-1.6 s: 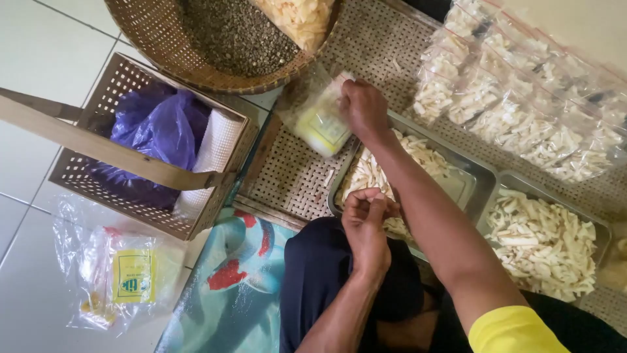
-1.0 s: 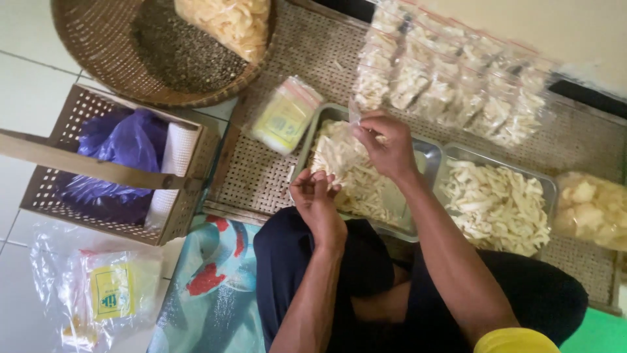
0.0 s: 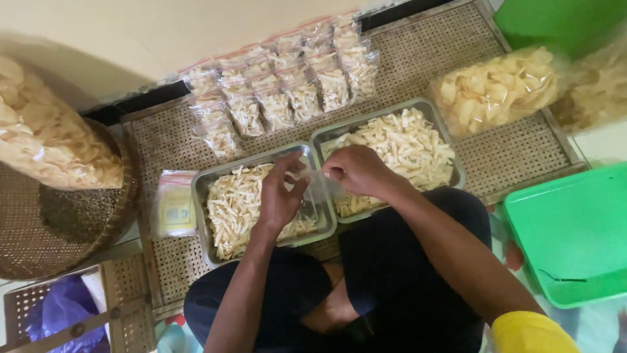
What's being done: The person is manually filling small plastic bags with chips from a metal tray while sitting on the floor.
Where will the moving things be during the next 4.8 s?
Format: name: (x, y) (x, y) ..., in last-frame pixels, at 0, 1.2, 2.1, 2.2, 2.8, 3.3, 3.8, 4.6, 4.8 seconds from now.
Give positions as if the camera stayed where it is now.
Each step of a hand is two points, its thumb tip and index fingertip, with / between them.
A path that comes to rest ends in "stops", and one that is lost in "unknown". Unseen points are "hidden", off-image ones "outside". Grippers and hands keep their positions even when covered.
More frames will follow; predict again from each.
small clear zip bag: (313, 186) (296, 169) (302, 171) (302, 172) (304, 176) (299, 175) (313, 199) (321, 194) (320, 196)
left hand: (305, 179)/(302, 167) (307, 180)/(308, 180) (305, 180)/(310, 182) (304, 179)/(310, 181) (301, 187)/(304, 191) (301, 184)/(305, 191) (322, 215)/(310, 161) (335, 213)/(315, 174) (332, 208)/(316, 172)
right hand: (330, 173)/(336, 178) (318, 182)/(316, 180) (320, 189)/(324, 187) (315, 192)/(321, 188) (328, 169)/(328, 171) (322, 180)/(319, 184) (309, 202)/(308, 195) (320, 174)/(315, 176) (317, 179)/(317, 185)

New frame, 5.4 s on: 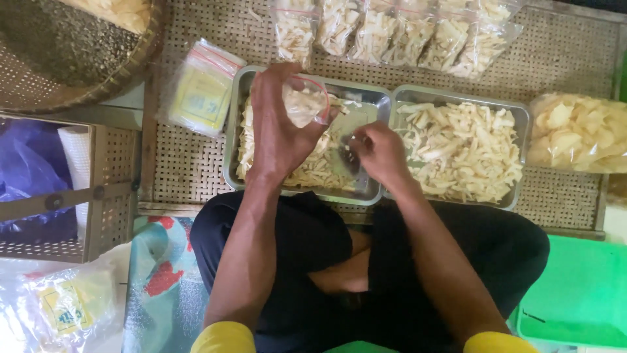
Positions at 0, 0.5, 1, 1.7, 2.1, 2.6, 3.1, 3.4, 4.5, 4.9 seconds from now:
small clear zip bag: (305, 103) (318, 106) (350, 121) (370, 132) (375, 139) (377, 143) (375, 141) (373, 141) (381, 140) (385, 140)
pinch of pale stick chips: hidden hidden (395, 117) (390, 124) (390, 136) (396, 133) hidden hidden hidden hidden
left hand: (336, 106)/(299, 68) (337, 121)/(314, 73) (363, 141)/(351, 106) (379, 149)/(372, 113) (374, 155)/(381, 117) (379, 156)/(382, 120) (380, 157)/(382, 121) (382, 156)/(381, 126) (392, 159)/(388, 121) (393, 155)/(391, 121)
right hand: (349, 140)/(352, 142) (336, 137)/(336, 132) (397, 123)/(401, 116) (390, 129)/(394, 126) (390, 141)/(389, 134) (396, 140)/(390, 125) (397, 142)/(388, 128) (395, 134)/(389, 131) (400, 150)/(401, 139) (435, 137)/(438, 144)

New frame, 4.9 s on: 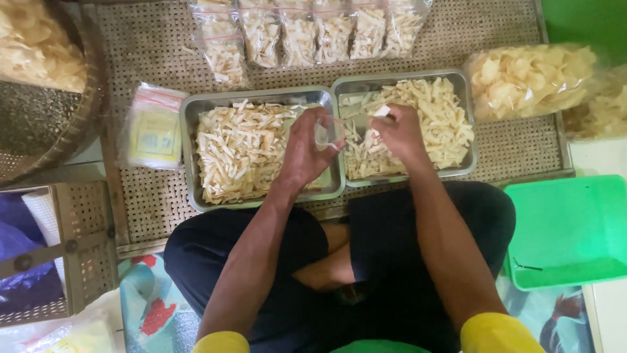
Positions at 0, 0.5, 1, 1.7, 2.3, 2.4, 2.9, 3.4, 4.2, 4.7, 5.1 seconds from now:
pinch of pale stick chips: (382, 113) (336, 127) hidden hidden hidden hidden hidden hidden hidden hidden hidden
pinch of pale stick chips: hidden hidden hidden hidden hidden (378, 139) (354, 121) hidden hidden hidden hidden
pinch of pale stick chips: hidden hidden hidden hidden hidden hidden hidden hidden (362, 132) (375, 113) (345, 129)
left hand: (341, 145)/(328, 114) (339, 144)/(326, 115) (340, 146)/(330, 116) (316, 118)/(314, 113) (344, 138)/(327, 119) (343, 139)/(326, 116) (342, 142)/(329, 119) (343, 141)/(331, 120) (339, 138)/(328, 117) (342, 142)/(331, 120) (344, 148)/(336, 124)
right hand: (378, 119)/(382, 124) (336, 137)/(334, 134) (343, 127)/(341, 113) (371, 126)/(378, 120) (375, 143)/(376, 142) (377, 141)/(378, 138) (360, 121)/(363, 120) (338, 133)/(332, 125) (357, 140)/(359, 137) (362, 128)/(369, 117) (339, 144)/(339, 124)

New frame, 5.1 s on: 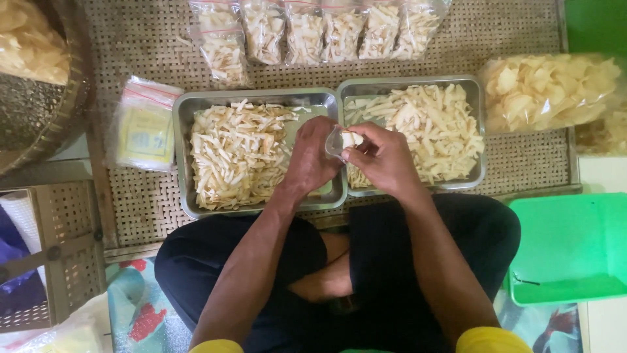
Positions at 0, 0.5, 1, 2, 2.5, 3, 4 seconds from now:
left hand: (348, 156)/(341, 131) (349, 155)/(340, 131) (348, 144)/(332, 119) (348, 151)/(338, 127) (347, 156)/(338, 130) (347, 152)/(333, 127) (347, 156)/(339, 127)
right hand: (343, 155)/(344, 133) (345, 149)/(337, 134) (349, 154)/(349, 130) (366, 127)/(372, 123) (347, 150)/(345, 140) (356, 182)/(352, 162) (371, 126)/(373, 120)

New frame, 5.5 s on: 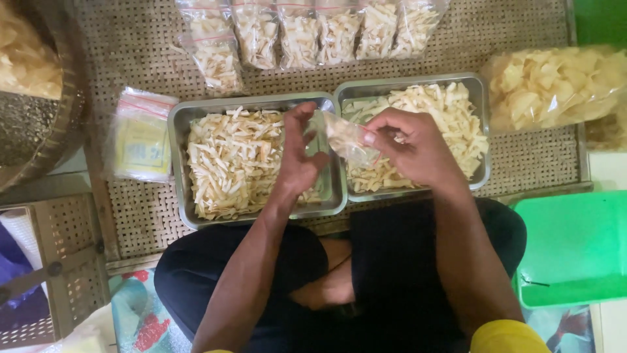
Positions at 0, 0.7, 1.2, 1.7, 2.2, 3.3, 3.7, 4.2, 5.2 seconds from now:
small clear zip bag: (345, 137) (334, 121) (301, 140) (306, 141) (318, 144) (330, 142) (332, 148) (331, 147) (336, 147)
pinch of pale stick chips: hidden hidden hidden (363, 148) (323, 161) hidden hidden hidden hidden
pinch of pale stick chips: hidden hidden hidden hidden hidden hidden hidden (386, 146) (354, 145)
left hand: (321, 158)/(312, 106) (311, 127)/(306, 105) (279, 112)/(293, 112) (282, 116)/(288, 121) (296, 122)/(289, 120) (308, 124)/(300, 123) (309, 129)/(303, 129) (307, 130)/(299, 130) (324, 127)/(322, 124)
right hand: (367, 136)/(363, 136) (390, 102)/(389, 108) (355, 168)/(349, 148) (369, 153)/(364, 144) (341, 150)/(340, 140) (361, 176)/(360, 160) (359, 167)/(359, 164) (385, 144)/(386, 141) (359, 146)/(346, 144)

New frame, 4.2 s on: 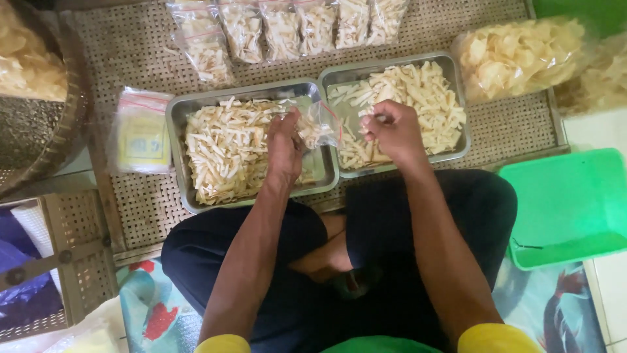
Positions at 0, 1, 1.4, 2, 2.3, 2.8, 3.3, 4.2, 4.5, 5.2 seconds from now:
small clear zip bag: (318, 126) (322, 123) (324, 114) (317, 114) (319, 112) (312, 116) (305, 112) (322, 123) (322, 121) (319, 114)
pinch of pale stick chips: (369, 120) (339, 118) (332, 109) hidden hidden hidden hidden hidden hidden hidden
pinch of pale stick chips: hidden hidden hidden hidden hidden hidden hidden (341, 113) (337, 113) (321, 114)
left hand: (295, 110)/(288, 115) (310, 105)/(308, 104) (309, 101)/(309, 102) (296, 102)/(299, 104) (294, 104)/(294, 96) (334, 134)/(308, 98) (329, 133)/(289, 85) (330, 135)/(316, 104) stops
right hand: (368, 118)/(369, 116) (343, 119)/(332, 119) (346, 109)/(331, 100) (337, 104)/(335, 100) (338, 93)/(332, 90) (345, 93)/(343, 92) (348, 151)/(344, 138) (341, 127)/(339, 119) (339, 125)/(335, 111) (335, 122)/(317, 92)

